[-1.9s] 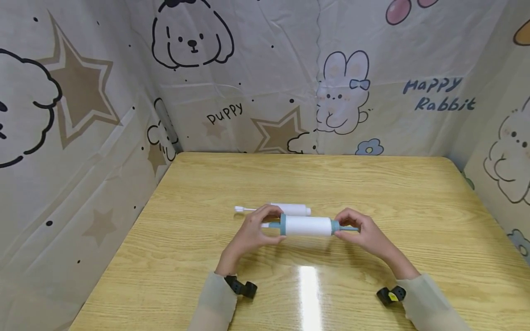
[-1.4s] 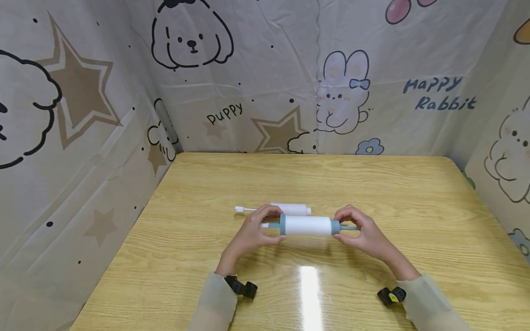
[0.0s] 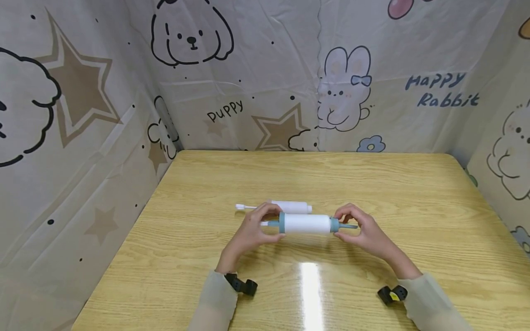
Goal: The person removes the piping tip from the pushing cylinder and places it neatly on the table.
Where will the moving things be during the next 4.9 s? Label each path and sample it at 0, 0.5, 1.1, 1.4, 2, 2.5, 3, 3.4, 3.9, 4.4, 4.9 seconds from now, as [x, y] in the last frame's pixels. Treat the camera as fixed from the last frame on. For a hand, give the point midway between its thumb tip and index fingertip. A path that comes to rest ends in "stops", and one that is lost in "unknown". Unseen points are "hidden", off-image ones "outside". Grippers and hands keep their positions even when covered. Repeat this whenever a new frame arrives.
white piping cylinder with blue plunger: [301, 223] [299, 224] [299, 224] [299, 224] [289, 228] [286, 236] stops
left hand: [283, 222] [282, 222] [282, 223] [281, 222] [272, 226] [271, 231] [268, 233] [267, 232] [267, 231] [268, 227] [274, 221]

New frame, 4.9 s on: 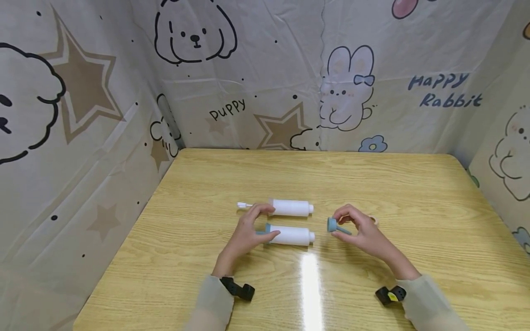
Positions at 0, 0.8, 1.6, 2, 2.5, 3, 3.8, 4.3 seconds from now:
long blue piping tip: [343, 230] [331, 231] [324, 236] [323, 231] [321, 230] [320, 236] [314, 234] [304, 233]
blue screw ring: [332, 224] [321, 227] [314, 233] [312, 228] [311, 228] [313, 235] stops
left hand: [276, 220] [299, 226] [310, 232] [308, 228] [307, 228] [307, 234] [306, 234] [302, 232]
right hand: [330, 225] [320, 226] [313, 232] [324, 225] [325, 231] [322, 235] [310, 233] [313, 232]

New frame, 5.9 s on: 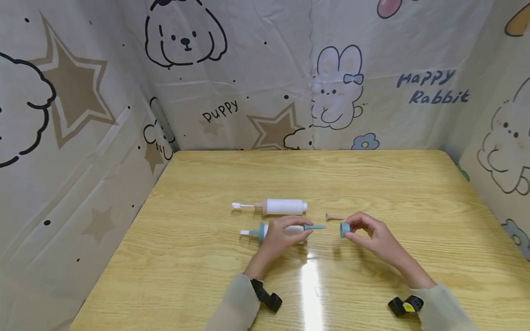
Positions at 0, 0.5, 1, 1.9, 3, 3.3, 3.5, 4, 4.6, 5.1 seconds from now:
long blue piping tip: [314, 227] [328, 229] [339, 229] [344, 231] [347, 235] [349, 237] [349, 239] [347, 243] stops
blue screw ring: [344, 230] [357, 231] [370, 232] [374, 237] [376, 240] stops
left hand: [311, 227] [324, 228] [335, 227] [339, 231] [342, 234] [346, 237] [346, 239] [344, 244] stops
right hand: [343, 228] [355, 228] [367, 229] [370, 235] stops

